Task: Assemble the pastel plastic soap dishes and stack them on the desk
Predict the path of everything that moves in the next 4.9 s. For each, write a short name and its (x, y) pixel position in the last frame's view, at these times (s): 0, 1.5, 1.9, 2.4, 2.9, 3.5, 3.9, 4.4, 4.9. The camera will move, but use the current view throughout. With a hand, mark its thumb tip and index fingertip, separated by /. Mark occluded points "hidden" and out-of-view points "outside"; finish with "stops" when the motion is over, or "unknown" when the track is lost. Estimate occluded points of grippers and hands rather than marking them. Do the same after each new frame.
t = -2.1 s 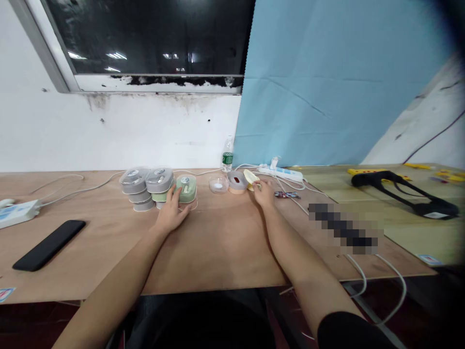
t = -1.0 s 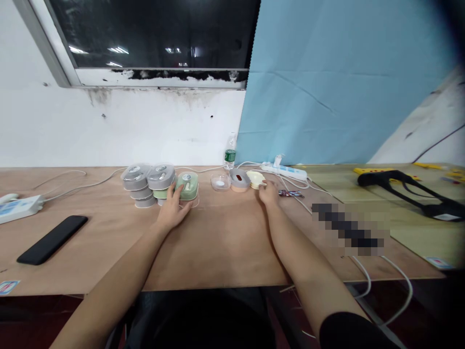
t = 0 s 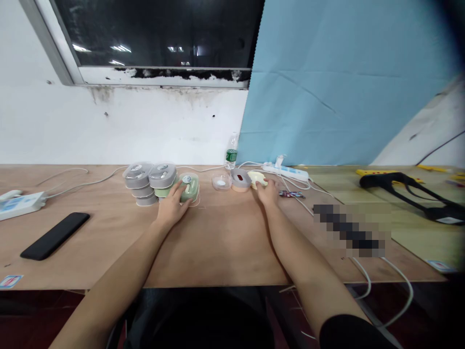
green soap dish body: (189, 187) (206, 209) (206, 213) (204, 219) (207, 213) (207, 212) (206, 213) (207, 213) (207, 203)
clear soap dish lid: (188, 180) (207, 203) (206, 194) (194, 186) (220, 177) stops
left hand: (190, 199)/(187, 187) (205, 222)/(202, 199) (204, 212)/(198, 191) (200, 207)/(196, 185) (203, 211)/(204, 202) (204, 213)/(205, 204) (204, 214)/(204, 205) (206, 221)/(204, 205) (205, 220)/(203, 200)
right hand: (258, 182)/(263, 180) (211, 217)/(207, 195) (216, 206)/(218, 182) (207, 208)/(200, 206) (229, 184)/(224, 180) (224, 189)/(220, 181) (226, 187)/(218, 182) (225, 187)/(219, 179) (222, 187)/(218, 186)

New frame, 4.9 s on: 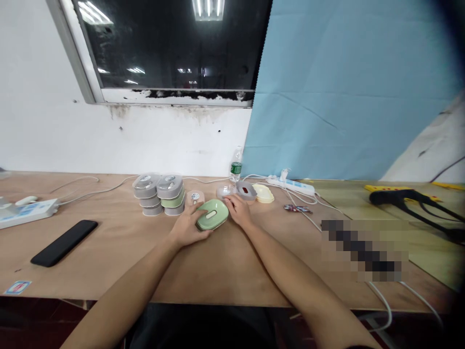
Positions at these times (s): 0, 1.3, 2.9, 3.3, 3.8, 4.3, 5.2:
green soap dish body: (212, 215) (197, 209) (211, 223) (211, 223) (212, 223) (207, 213) (233, 175)
cream soap dish tray: hidden (225, 206) (265, 190) stops
left hand: (209, 233)/(209, 212) (193, 207)/(198, 201) (209, 235)/(207, 209) (209, 235)/(207, 210) (209, 234)/(207, 209) (205, 223)/(201, 199) (203, 218)/(199, 197)
right hand: (227, 200)/(223, 198) (240, 193)/(240, 194) (271, 197)/(271, 194) (265, 197)/(270, 192) (265, 198)/(263, 195) (261, 192)/(266, 183) (239, 193)/(237, 187)

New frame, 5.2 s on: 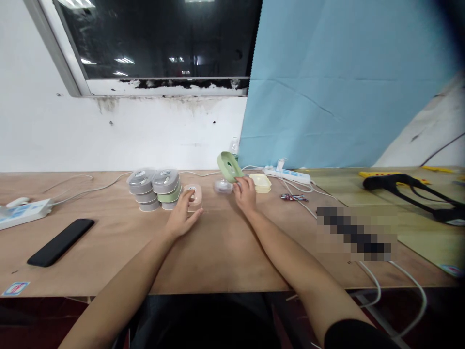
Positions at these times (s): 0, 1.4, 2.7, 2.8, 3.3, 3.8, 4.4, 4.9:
green soap dish body: (230, 167) (244, 178) stops
peach soap dish body: (193, 196) (193, 196) (201, 208) (200, 208) (202, 209) (201, 212) (201, 207) (201, 207)
clear soap dish lid: (192, 190) (192, 190) (201, 199) (198, 199) (200, 193) (197, 191) (223, 175) (221, 182)
left hand: (201, 210)/(196, 190) (202, 212)/(201, 198) (205, 221)/(201, 196) (204, 224)/(197, 196) (200, 212)/(195, 191) (190, 199)/(194, 199) (203, 213)/(205, 210) (203, 214)/(204, 211)
right hand: (236, 184)/(234, 178) (259, 181)/(258, 177) (205, 218)/(202, 199) (203, 220)/(200, 200) (208, 213)/(207, 194) (206, 211)/(202, 198) (229, 187)/(226, 186) (225, 186)/(221, 184)

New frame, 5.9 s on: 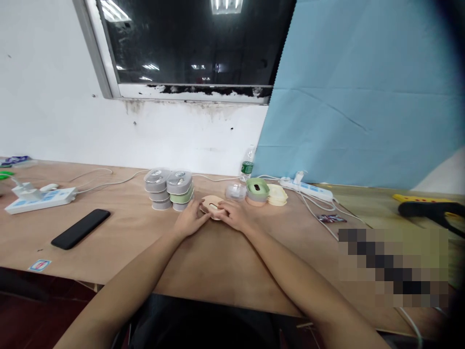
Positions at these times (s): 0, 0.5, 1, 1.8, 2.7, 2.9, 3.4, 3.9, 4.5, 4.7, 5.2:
peach soap dish body: (212, 206) (217, 198) (210, 195) (263, 173) (255, 182) stops
left hand: (210, 214)/(205, 200) (213, 224)/(200, 192) (203, 205)/(203, 207) (213, 218)/(212, 209) (214, 220)/(214, 215) stops
right hand: (216, 216)/(215, 207) (224, 213)/(222, 203) (232, 208)/(239, 187) (256, 192)/(258, 190) (254, 193)/(262, 184) (256, 192)/(259, 190) (255, 192)/(262, 183) (255, 192)/(264, 182) (257, 192)/(267, 186) (260, 190)/(268, 186) (257, 192)/(269, 181)

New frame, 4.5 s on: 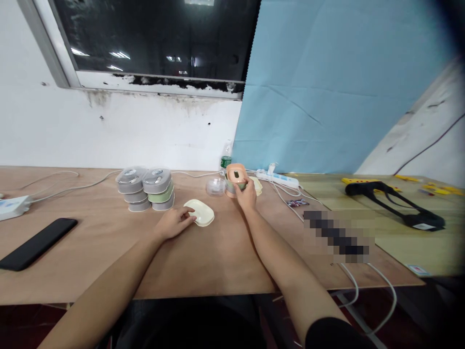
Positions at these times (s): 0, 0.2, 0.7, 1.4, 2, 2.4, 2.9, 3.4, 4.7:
cream soap dish tray: (200, 212) (200, 213) (200, 212) (199, 212) (199, 214) (195, 210) (185, 198) (211, 178) (254, 181)
left hand: (195, 217)/(195, 213) (195, 217)/(195, 212) (196, 218)/(196, 213) (196, 221)/(196, 213) (193, 225)/(197, 217) (194, 221)/(195, 218) (181, 199)/(180, 199) (179, 200)/(173, 188) (167, 194)/(159, 183)
right hand: (235, 185)/(244, 178) (238, 183)/(245, 178) (235, 185)/(245, 173) (235, 185)/(244, 174) (234, 186)/(244, 176) (230, 187)/(233, 177) (195, 213)/(190, 204) (225, 192)/(220, 182) (251, 189)/(253, 183)

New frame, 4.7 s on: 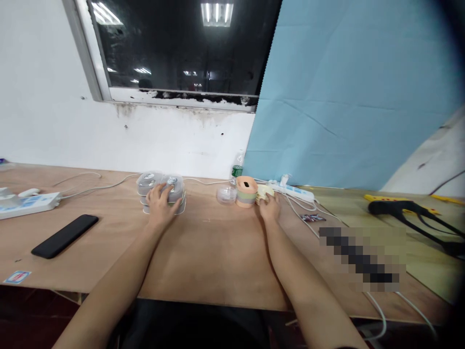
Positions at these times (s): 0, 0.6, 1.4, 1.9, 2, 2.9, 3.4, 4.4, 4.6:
gray soap dish body: (171, 189) (172, 190) (202, 218) (206, 222) (204, 220) (202, 216) stops
clear soap dish lid: (171, 181) (173, 183) (202, 212) (208, 208) (212, 206) (213, 197) (226, 188) stops
left hand: (179, 198)/(173, 187) (181, 200)/(173, 186) (200, 228)/(204, 208) (201, 230)/(200, 197) (201, 229)/(199, 196) (200, 222)/(197, 198) (201, 222)/(200, 203) (200, 219)/(198, 200) (200, 219)/(198, 201)
right hand: (262, 200)/(264, 194) (266, 196)/(269, 189) (206, 226)/(202, 205) (219, 210)/(217, 202) (225, 202)/(224, 196) (228, 202)/(226, 199) (233, 196)/(233, 191) (219, 207)/(221, 194) (206, 224)/(204, 210)

